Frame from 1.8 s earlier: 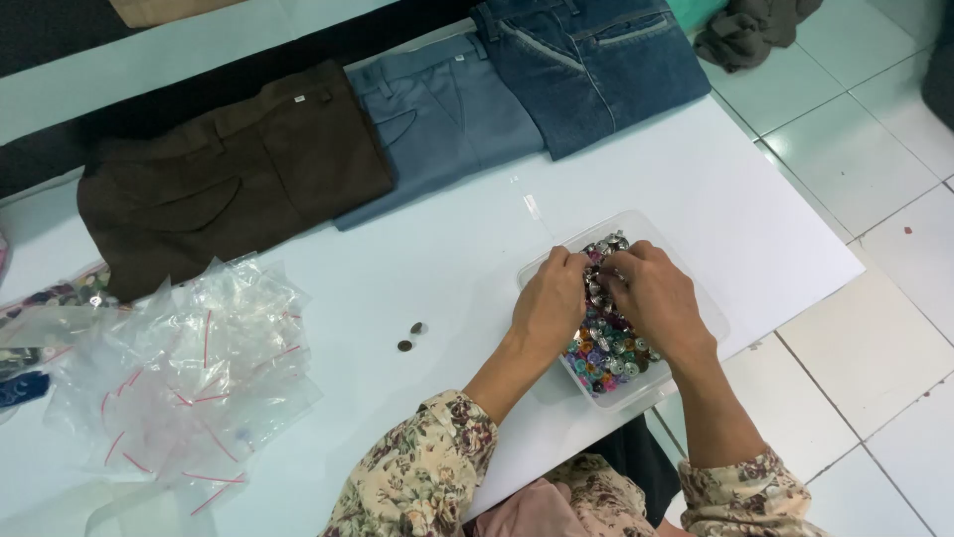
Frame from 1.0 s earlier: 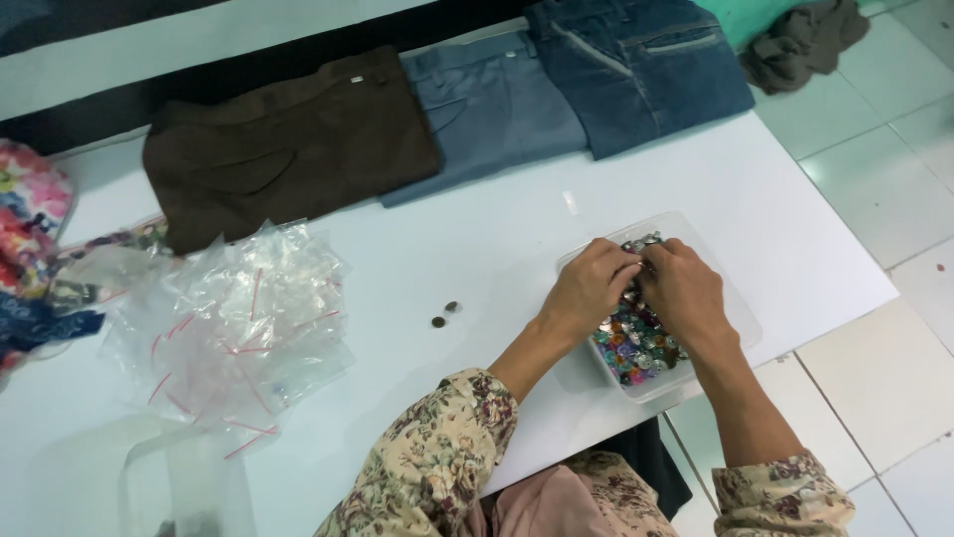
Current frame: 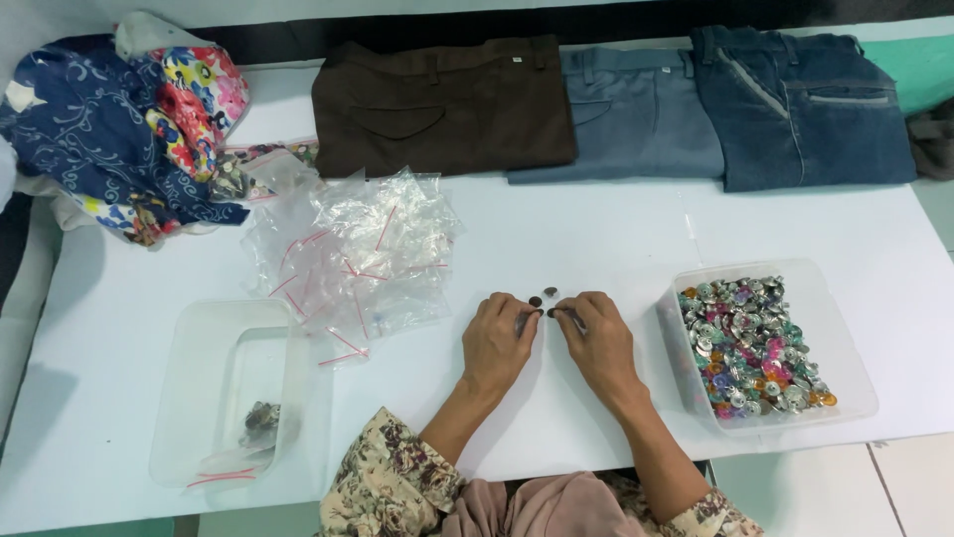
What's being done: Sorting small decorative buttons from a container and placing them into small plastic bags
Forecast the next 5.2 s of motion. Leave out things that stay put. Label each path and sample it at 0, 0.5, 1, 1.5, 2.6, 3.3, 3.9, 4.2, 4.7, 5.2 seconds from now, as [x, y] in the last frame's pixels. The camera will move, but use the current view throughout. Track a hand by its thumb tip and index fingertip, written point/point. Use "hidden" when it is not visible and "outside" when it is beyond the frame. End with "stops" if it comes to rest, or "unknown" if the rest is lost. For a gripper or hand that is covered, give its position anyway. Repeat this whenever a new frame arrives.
left hand: [534, 315]/[528, 313] [577, 311]/[576, 295] [770, 365]/[778, 357] [743, 304]/[777, 279] [732, 295]/[771, 272] [758, 305]/[771, 290] [761, 301]/[775, 290] [757, 300]/[776, 290] stops
right hand: [561, 312]/[562, 308] [596, 330]/[593, 320] [855, 364]/[849, 359] [790, 304]/[782, 287] [753, 286]/[752, 286] [776, 304]/[762, 303] [771, 326]/[739, 297] [784, 363]/[747, 346] [793, 379]/[770, 365] [750, 361]/[743, 345]

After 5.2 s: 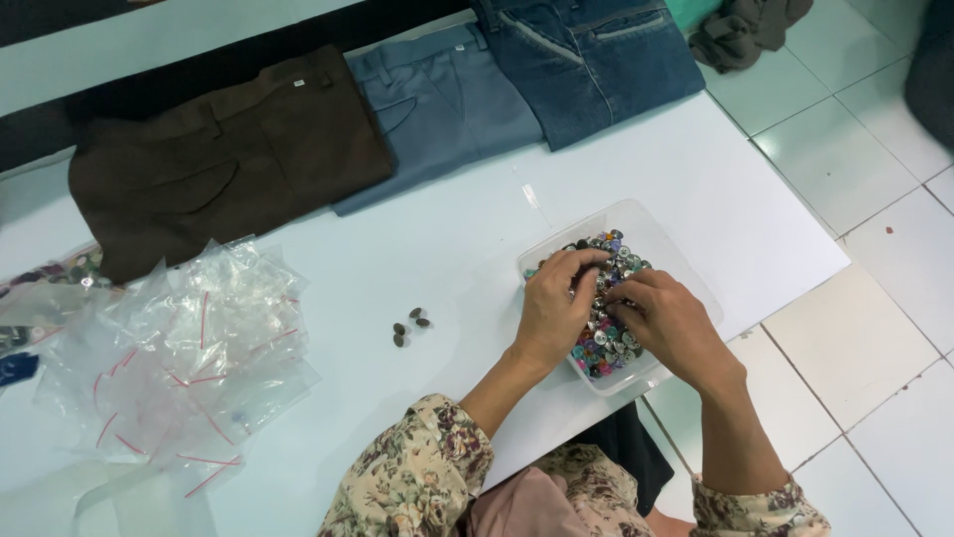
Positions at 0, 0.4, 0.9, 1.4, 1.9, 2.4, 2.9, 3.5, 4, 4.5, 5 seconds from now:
dark round button: hidden [539, 317] [413, 354] [406, 348] stops
dark round button: hidden [583, 295] [430, 349] [420, 342] [417, 338] stops
dark round button: hidden hidden hidden hidden hidden hidden hidden [482, 344] [413, 373] [410, 369] [413, 364]
dark round button: hidden hidden hidden hidden hidden hidden hidden [524, 339] [428, 365] [420, 362] [423, 356]
left hand: [592, 270]/[606, 254] [527, 325]/[541, 311] [401, 362]/[399, 340] [403, 359]/[391, 332] [428, 360]/[428, 344] [594, 315]/[579, 309] [572, 315]/[576, 310] [475, 347]/[473, 347] [409, 381]/[403, 379] [413, 373]/[403, 374] [415, 378]/[394, 371]
right hand: [617, 314]/[608, 300] [587, 303]/[584, 291] [438, 351]/[433, 343] [428, 343]/[427, 338] [462, 383]/[452, 371] [620, 339]/[618, 321] [617, 342]/[617, 331] [530, 344]/[530, 336] [429, 369]/[428, 362] [423, 364]/[422, 357] [438, 370]/[433, 360]

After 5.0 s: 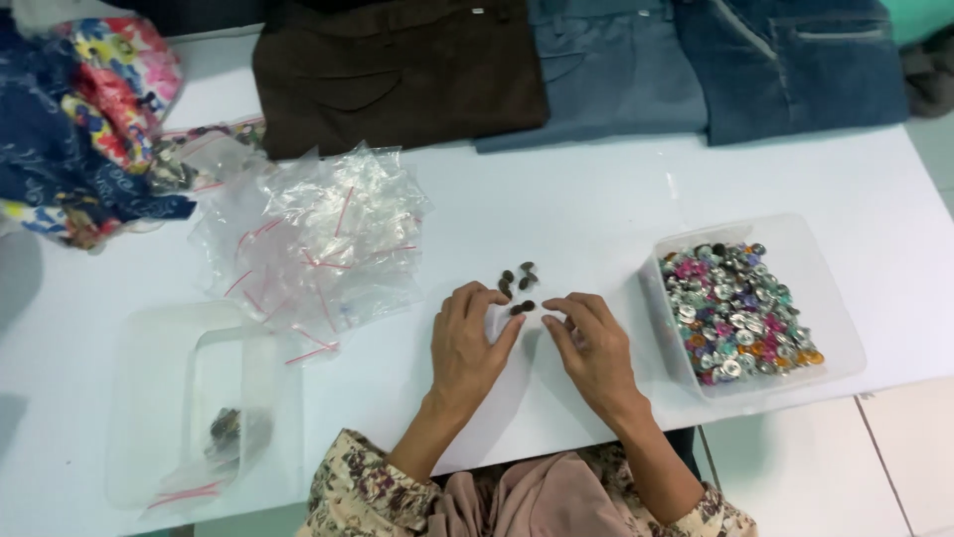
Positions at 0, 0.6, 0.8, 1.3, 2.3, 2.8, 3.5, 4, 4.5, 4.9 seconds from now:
dark round button: hidden hidden hidden hidden hidden hidden [628, 317] [521, 326] stops
dark round button: hidden hidden hidden hidden hidden hidden [676, 306] [535, 323] stops
left hand: [521, 317]/[503, 304] [703, 338]/[709, 328] [708, 354]/[716, 333] [695, 329]/[692, 300] [722, 321]/[717, 304] [709, 310]/[704, 305] [625, 324]/[622, 314] [515, 331]/[509, 327] stops
right hand: [548, 315]/[546, 305] [806, 339]/[787, 321] [765, 343]/[762, 321] [741, 360]/[744, 352] [725, 312]/[727, 309] [716, 316]/[723, 315] [688, 305]/[689, 294] [546, 320]/[539, 313] stops

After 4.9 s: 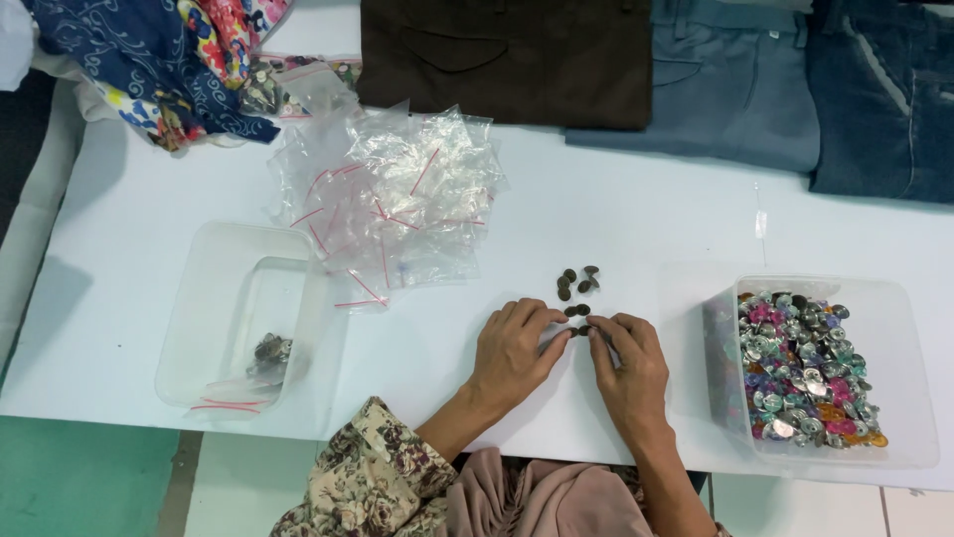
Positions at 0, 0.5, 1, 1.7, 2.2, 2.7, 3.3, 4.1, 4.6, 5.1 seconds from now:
small clear zip bag with red seal: hidden hidden hidden [436, 261] [436, 261] [436, 261] [433, 266] [548, 275] [548, 300] [533, 307]
left hand: [566, 334]/[561, 321] [546, 318]/[546, 308] [439, 273]/[445, 268] [412, 288]/[417, 281] [414, 289]/[417, 279] [408, 289]/[414, 282] [416, 292]/[415, 286] [549, 277]/[538, 282] [532, 293]/[524, 297] [544, 316]/[531, 289]
right hand: [596, 330]/[594, 319] [603, 324]/[603, 305] [501, 293]/[496, 273] [469, 274]/[460, 265] [477, 289]/[482, 285] [459, 276]/[454, 264] [452, 279]/[445, 249] [590, 339]/[585, 310] [556, 321]/[563, 304] [536, 320]/[536, 320]

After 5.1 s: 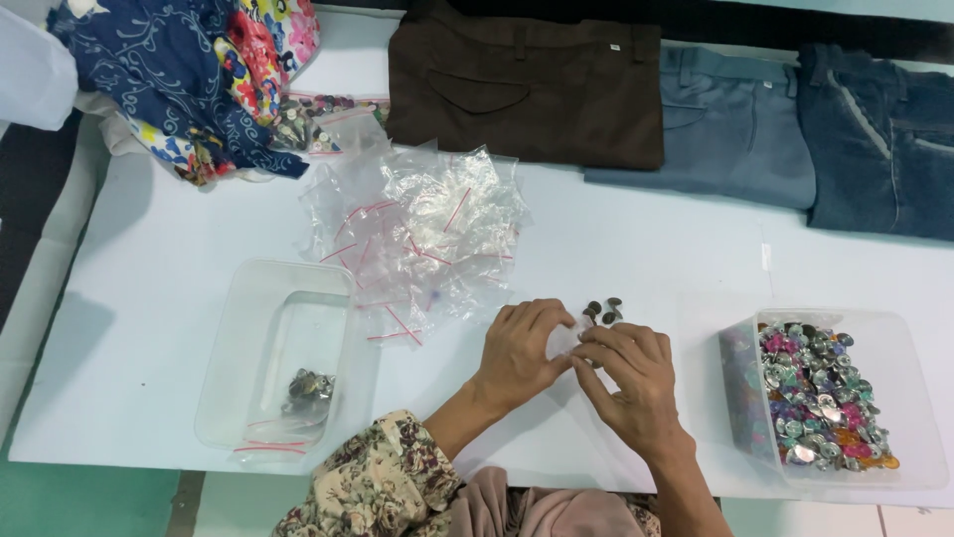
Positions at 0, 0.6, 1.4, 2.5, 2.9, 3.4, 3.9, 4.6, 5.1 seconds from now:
dark round button: [595, 307] [595, 307] [595, 307] [595, 307] [595, 307] [602, 310] [597, 335] hidden hidden
left hand: [584, 351]/[567, 324] [595, 385]/[596, 341] [589, 373]/[587, 319] [591, 381]/[594, 325] [590, 376]/[588, 320] stops
right hand: [576, 355]/[577, 355] [609, 356]/[606, 344] [623, 323]/[616, 305] [623, 355]/[608, 339] [624, 325]/[609, 302] [613, 319]/[601, 308] [614, 352]/[604, 336] [618, 318]/[609, 302] [595, 328]/[589, 317]

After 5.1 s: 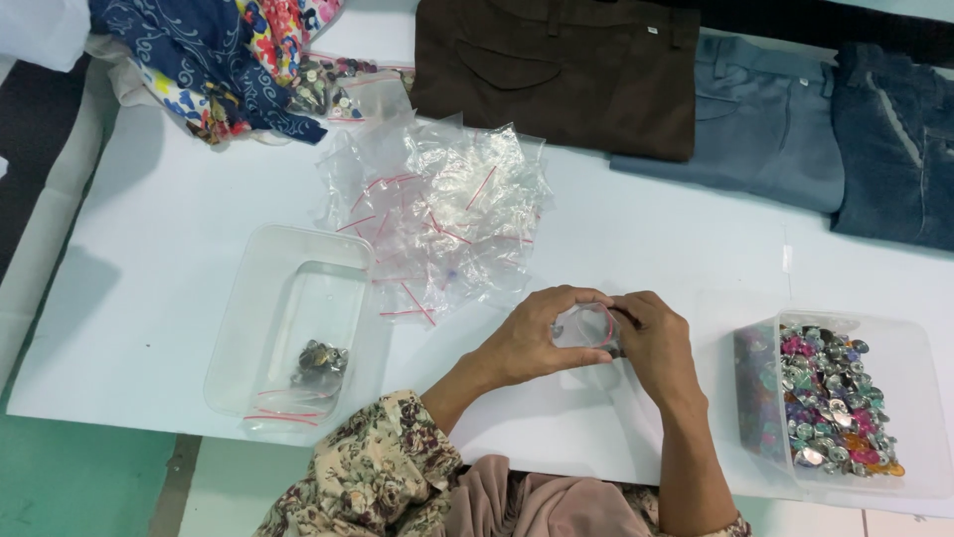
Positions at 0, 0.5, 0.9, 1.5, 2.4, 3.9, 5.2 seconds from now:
small clear zip bag with red seal: [584, 327] [584, 327] [585, 330] [586, 329] [581, 331] [582, 333] [596, 275]
left hand: [607, 360]/[608, 302] [607, 360]/[610, 305] [609, 364]/[610, 309] [608, 360]/[609, 303] [606, 363]/[608, 308] [606, 366]/[608, 309] [592, 307]/[567, 264]
right hand: [612, 317]/[606, 306] [629, 344]/[623, 327] [625, 344]/[618, 324] [619, 336]/[611, 322] [616, 344]/[610, 327] [609, 344]/[608, 331] [599, 282]/[588, 296]

